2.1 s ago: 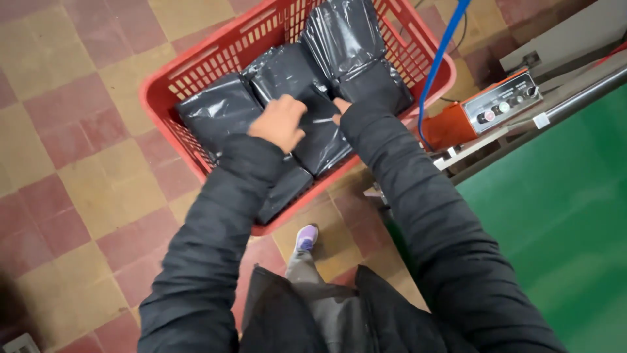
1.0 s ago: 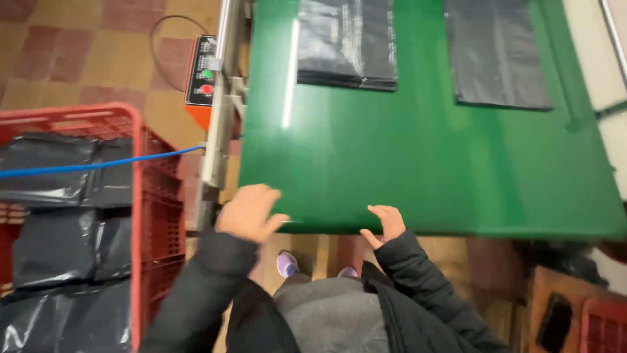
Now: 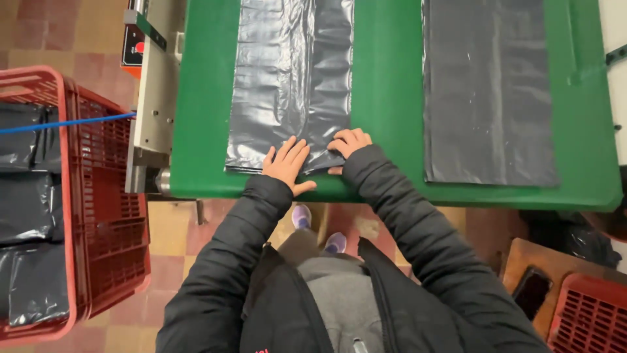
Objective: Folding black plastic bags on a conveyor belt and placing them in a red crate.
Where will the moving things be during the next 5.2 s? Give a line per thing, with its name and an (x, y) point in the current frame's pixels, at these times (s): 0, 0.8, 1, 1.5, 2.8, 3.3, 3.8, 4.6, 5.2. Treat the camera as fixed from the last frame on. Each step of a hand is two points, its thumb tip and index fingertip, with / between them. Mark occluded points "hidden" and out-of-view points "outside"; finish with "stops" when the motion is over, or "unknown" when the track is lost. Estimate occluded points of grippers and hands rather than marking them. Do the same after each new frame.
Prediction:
glossy black plastic bag stack: (292, 80) (353, 160) (355, 145) (366, 132) (357, 155) (363, 167) (359, 164) (351, 193) (351, 193)
wide black plastic bag stack: (488, 88) (488, 88) (488, 88) (488, 88) (488, 88) (488, 88) (488, 88) (539, 121) (536, 129)
left hand: (314, 188)/(306, 148) (313, 142)/(310, 134) (316, 90)/(310, 82) (353, 108)/(345, 89) (329, 190)/(329, 149) (344, 157)/(344, 167) (339, 142)/(322, 144) (475, 225)/(479, 216) (482, 221)/(488, 219)
right hand: (332, 173)/(330, 147) (425, 167)/(426, 153) (415, 113)/(422, 100) (404, 92)/(416, 79) (382, 161)/(403, 127) (349, 189)/(344, 187) (394, 194)/(388, 188) (539, 243)/(556, 204) (563, 239)/(580, 213)

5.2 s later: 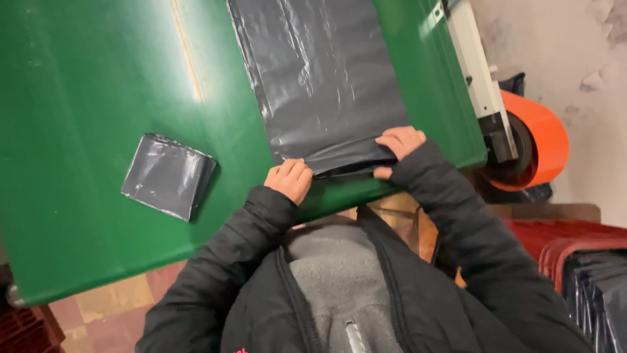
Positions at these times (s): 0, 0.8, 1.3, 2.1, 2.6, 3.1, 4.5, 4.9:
glossy black plastic bag stack: (169, 176) (169, 176) (169, 176) (169, 176) (169, 176) (169, 176) (27, 347) outside
wide black plastic bag stack: (323, 78) (310, 126) (303, 104) (316, 129) (343, 160) (355, 150) (39, 307) outside
left hand: (308, 176)/(309, 172) (245, 120)/(244, 113) (287, 105)/(277, 92) (285, 181)/(274, 160) (326, 178)/(325, 175) (326, 143)/(317, 139) outside outside
right hand: (378, 170)/(381, 143) (335, 63)/(336, 54) (319, 52)/(320, 40) (367, 138)/(362, 135) (341, 197)/(333, 192) (364, 170)/(363, 166) (42, 306)/(42, 289) outside

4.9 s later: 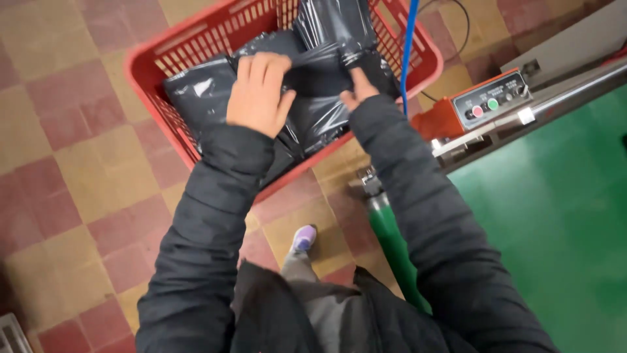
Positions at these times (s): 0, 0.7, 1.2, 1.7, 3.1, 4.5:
glossy black plastic bag stack: (318, 78) (315, 98) (375, 118) (375, 118) hidden hidden
wide black plastic bag stack: (318, 67) (322, 94) (379, 116) (379, 116) hidden hidden
glossy black plastic bag stack: hidden outside (623, 273) (622, 286) (585, 285) (613, 310)
left hand: (297, 100)/(296, 66) (315, 127)/(325, 104) (480, 308)/(521, 287) (489, 288)/(507, 281) (603, 227)/(597, 218) (548, 257)/(568, 236)
right hand: (348, 94)/(355, 64) (446, 257)/(474, 242) (504, 339)/(540, 330) (523, 342)/(546, 332) outside (581, 342)/(586, 332)

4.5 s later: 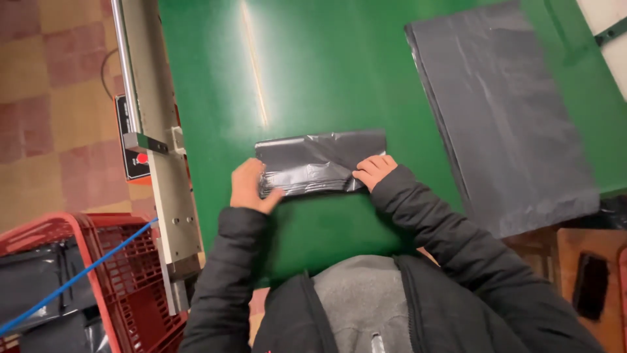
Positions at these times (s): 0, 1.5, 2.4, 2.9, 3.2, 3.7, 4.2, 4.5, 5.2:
glossy black plastic bag stack: (319, 164) (377, 199) stops
wide black plastic bag stack: (502, 118) (515, 165) (496, 167) (497, 145) (514, 160) (526, 161) (536, 189) (529, 190) (421, 193)
left hand: (274, 183)/(258, 161) (488, 273)/(504, 267) (442, 127)/(429, 121) (478, 130)/(481, 128) (421, 142)/(447, 139) (496, 201)/(502, 185) (526, 195)/(520, 201) (512, 181)/(496, 180) (412, 197)/(401, 188)
right hand: (363, 178)/(355, 171) (556, 299)/(529, 284) (553, 109)/(562, 92) (538, 95)/(541, 84) (589, 172)/(588, 168) (576, 180)/(575, 175) (528, 229)/(517, 220) (539, 225)/(541, 213) (435, 201)/(437, 175)

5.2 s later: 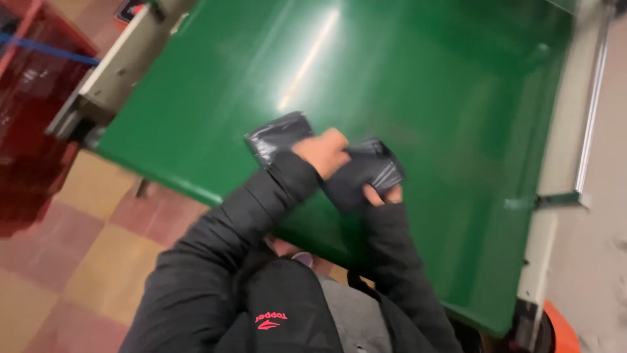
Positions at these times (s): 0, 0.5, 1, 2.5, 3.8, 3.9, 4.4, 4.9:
glossy black plastic bag stack: (278, 138) (298, 155) (186, 141) outside outside outside hidden hidden
wide black plastic bag stack: (361, 175) (300, 151) (143, 129) outside outside outside hidden hidden
glossy black plastic bag stack: hidden hidden hidden (251, 72) (297, 135) (304, 150) (315, 151) (320, 141)
left hand: (349, 159)/(344, 148) (280, 137)/(272, 122) (57, 151)/(35, 134) (186, 208)/(192, 168) (229, 211)/(236, 202) (213, 221)/(220, 212) (287, 84)/(284, 74) (307, 99)/(305, 85)
right hand: (369, 191)/(384, 169) (294, 165)/(311, 141) (162, 133)/(155, 110) (247, 223)/(267, 198) (314, 238)/(307, 224) (325, 255)/(319, 243) (376, 134)/(382, 131) (364, 115)/(375, 103)

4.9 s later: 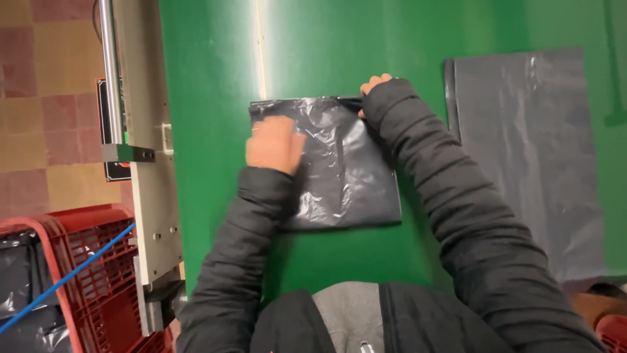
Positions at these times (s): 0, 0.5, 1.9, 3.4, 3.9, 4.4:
glossy black plastic bag stack: (331, 163) (322, 176) (352, 226) (358, 240) stops
wide black plastic bag stack: (527, 162) (527, 162) (527, 162) (489, 203) (499, 186) (524, 218)
left hand: (298, 137)/(289, 125) (235, 163)/(269, 154) (340, 230)/(327, 221) (431, 172)/(416, 170) (473, 179)/(473, 170) (447, 217)/(430, 196)
right hand: (361, 112)/(366, 94) (382, 196)/(374, 191) (398, 270)/(392, 262) (525, 148)/(526, 138) (518, 138)/(523, 122) (567, 240)/(564, 236)

